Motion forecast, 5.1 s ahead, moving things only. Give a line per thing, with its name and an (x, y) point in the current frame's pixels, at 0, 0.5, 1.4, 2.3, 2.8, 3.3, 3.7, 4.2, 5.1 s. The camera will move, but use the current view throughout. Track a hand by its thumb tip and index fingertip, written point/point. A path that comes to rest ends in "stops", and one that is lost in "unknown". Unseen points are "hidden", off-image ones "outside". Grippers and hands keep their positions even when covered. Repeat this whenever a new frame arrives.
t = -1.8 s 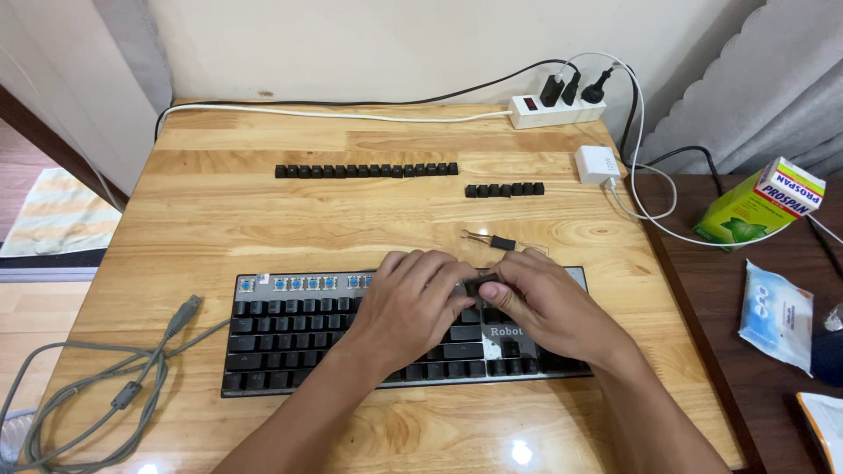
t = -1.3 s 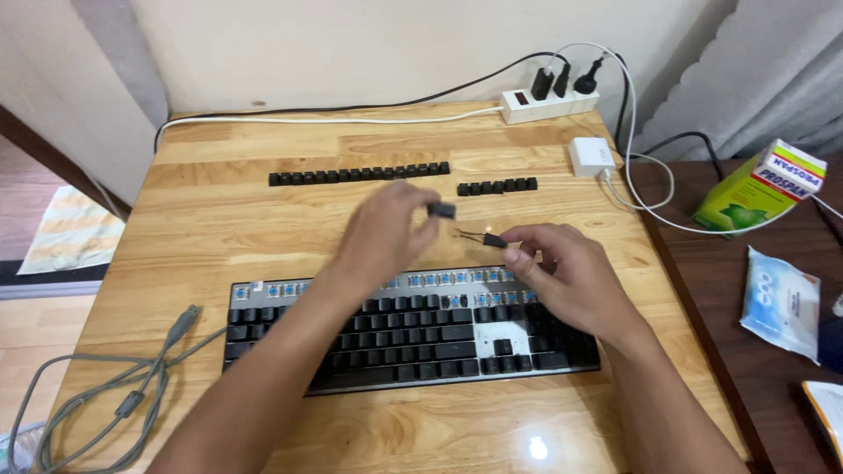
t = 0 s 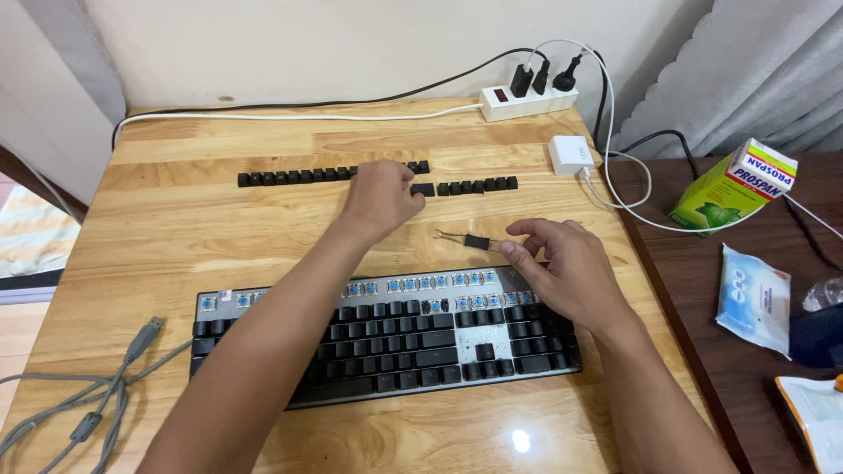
wire keycap puller with black handle: (477, 242) (477, 242) (475, 238) (447, 248) (422, 286) (421, 304) (418, 296) (420, 305) (434, 286)
left hand: (414, 199)/(409, 195) (400, 289)/(405, 281) (398, 315)/(410, 302) (378, 301)/(391, 283) (382, 308)/(397, 294) (403, 321)/(405, 300) (408, 320)/(407, 299) (420, 317)/(404, 303) (417, 314)/(407, 288)
right hand: (507, 247)/(509, 233) (504, 252)/(508, 237) (483, 241)/(484, 225) (432, 266)/(440, 261) (415, 298)/(419, 289) (412, 317)/(400, 302) (409, 306)/(425, 307) (416, 311)/(413, 303) (425, 300)/(417, 291)

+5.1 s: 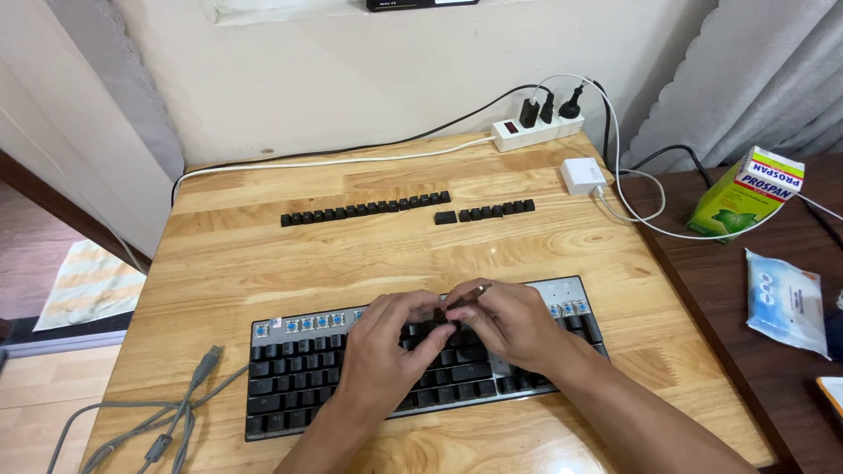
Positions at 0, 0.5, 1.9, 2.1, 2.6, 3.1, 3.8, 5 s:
wire keycap puller with black handle: (462, 300) (458, 296) (515, 235) (510, 239) (504, 242) (503, 243) (456, 273) (433, 309)
small black keycap: (440, 315) (441, 323) hidden hidden (428, 217) (427, 217) (420, 219) (420, 219)
left hand: (449, 327)/(438, 303) (455, 338)/(430, 305) (408, 239)/(417, 233) (416, 228)/(424, 223) (426, 226)/(423, 214) (423, 227)/(417, 204) (390, 313)/(395, 312) (396, 321)/(404, 314)
right hand: (455, 312)/(447, 305) (452, 311)/(445, 302) (498, 247)/(495, 244) (496, 250)/(494, 245) (493, 255)/(489, 246) (492, 253)/(491, 245) (447, 288)/(443, 283) (426, 342)/(424, 295)

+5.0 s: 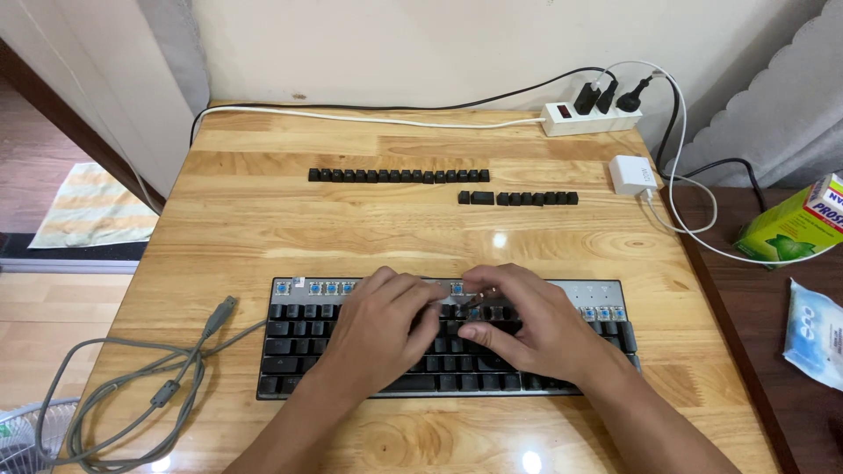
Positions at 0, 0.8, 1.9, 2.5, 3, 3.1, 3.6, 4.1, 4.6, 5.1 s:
wire keycap puller with black handle: (477, 298) (475, 309) (505, 265) (501, 256) (534, 239) (558, 229) (603, 208) (592, 216) (579, 222) (583, 222)
small black keycap: hidden hidden (478, 303) (478, 304) (451, 272) (443, 252) (430, 218) (434, 204) (448, 198) (452, 197)
left hand: (435, 304)/(444, 298) (458, 315)/(450, 306) (474, 309)/(471, 288) (474, 311)/(473, 293) (455, 287)/(451, 271) (444, 264)/(438, 246) (430, 230)/(426, 220) (423, 211)/(429, 206) (440, 207)/(443, 198) (446, 202)/(448, 194)
right hand: (465, 332)/(468, 281) (469, 315)/(465, 312) (490, 285)/(488, 289) (486, 280)/(489, 292) (511, 256)/(508, 258) (537, 243)/(534, 240) (581, 220)/(578, 219) (574, 224)/(570, 230) (565, 234)/(567, 243) (569, 234)/(569, 244)

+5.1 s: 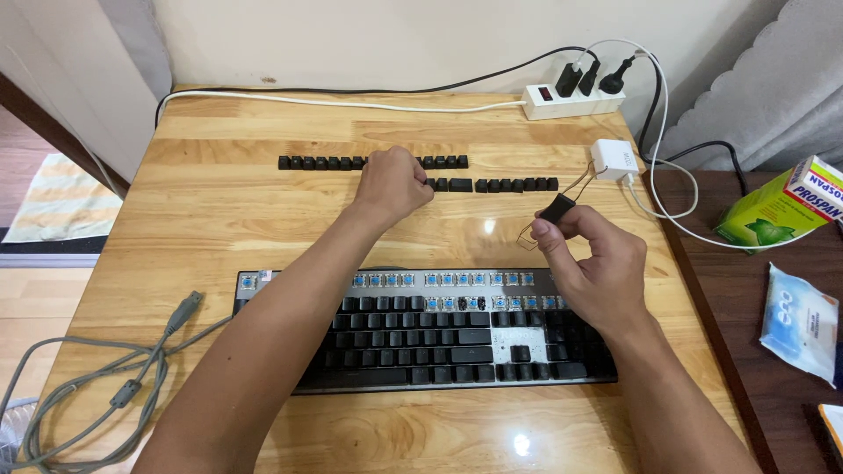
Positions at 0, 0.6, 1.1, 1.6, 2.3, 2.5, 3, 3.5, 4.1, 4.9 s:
wire keycap puller with black handle: (557, 209) (547, 226) (475, 266) (442, 296) (425, 298) (418, 293) (451, 284) (454, 279) (446, 284) (461, 253)
left hand: (425, 190)/(426, 181) (387, 271)/(390, 253) (373, 280)/(376, 275) (371, 284)/(375, 272) (368, 288)/(374, 272) (370, 285)/(373, 271) (369, 285)/(372, 271) (419, 317)/(421, 280) (425, 317)/(415, 275) (422, 303)/(428, 279)
right hand: (543, 222)/(543, 233) (527, 241)/(527, 232) (460, 280)/(458, 270) (432, 305)/(428, 293) (415, 311)/(413, 295) (404, 307)/(424, 308) (426, 293)/(422, 294) (427, 286)/(413, 285) (421, 288)/(409, 291) (431, 268)/(426, 256)

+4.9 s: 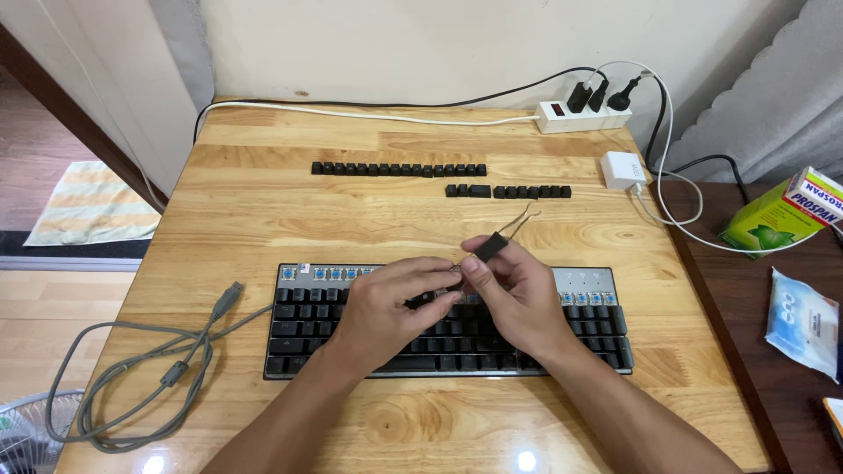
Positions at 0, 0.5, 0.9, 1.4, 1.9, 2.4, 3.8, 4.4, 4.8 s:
wire keycap puller with black handle: (490, 248) (499, 244) (534, 230) (558, 218) (560, 219) (559, 221) (419, 278) (432, 280) (436, 287)
small black keycap: (452, 283) (450, 280) (435, 263) (429, 190) (438, 190) stops
left hand: (455, 291)/(463, 268) (452, 295)/(443, 260) (439, 278)/(441, 249) (433, 198)/(435, 183) (430, 193)/(434, 184) (426, 190)/(424, 176) (387, 275)/(390, 264) (421, 303)/(417, 285) (420, 306)/(419, 281)
right hand: (462, 261)/(457, 250) (472, 255)/(477, 244) (502, 240)/(510, 228) (526, 225)/(534, 216) (529, 229)/(537, 216) (528, 233)/(537, 219) (422, 285)/(432, 284) (429, 289)/(441, 294) (431, 291)/(430, 292)

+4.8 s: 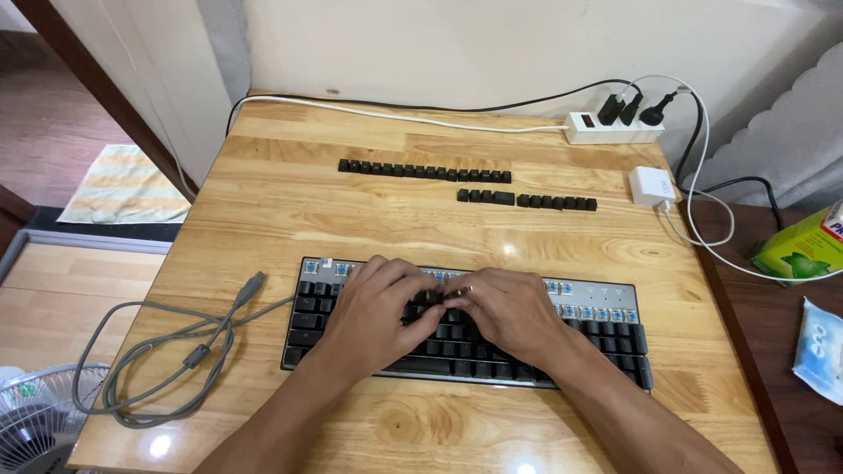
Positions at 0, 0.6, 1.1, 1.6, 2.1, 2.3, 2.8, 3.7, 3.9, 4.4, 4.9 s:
wire keycap puller with black handle: (456, 292) (472, 278) (478, 262) (482, 254) (524, 231) (554, 219) (565, 219) (554, 221) (553, 223) (514, 241) (460, 268)
small black keycap: hidden (445, 294) (452, 293) (452, 300) (439, 266) (431, 223) (439, 196) (450, 193) stops
left hand: (438, 310)/(439, 285) (447, 307)/(444, 278) (455, 308)/(444, 282) (453, 302)/(459, 284) (439, 283)/(442, 263) (426, 237)/(432, 219) (431, 201)/(437, 187) (442, 196)/(448, 187) (445, 198)/(449, 184) (429, 257)/(432, 245) (405, 287)/(414, 282)
right hand: (450, 296)/(449, 297) (458, 287)/(448, 282) (462, 275)/(457, 266) (466, 270)/(473, 235) (504, 244)/(510, 217) (533, 231)/(541, 203) (542, 230)/(556, 201) (533, 232)/(546, 206) (533, 234)/(546, 207) (496, 256)/(489, 244) (450, 273)/(443, 275)

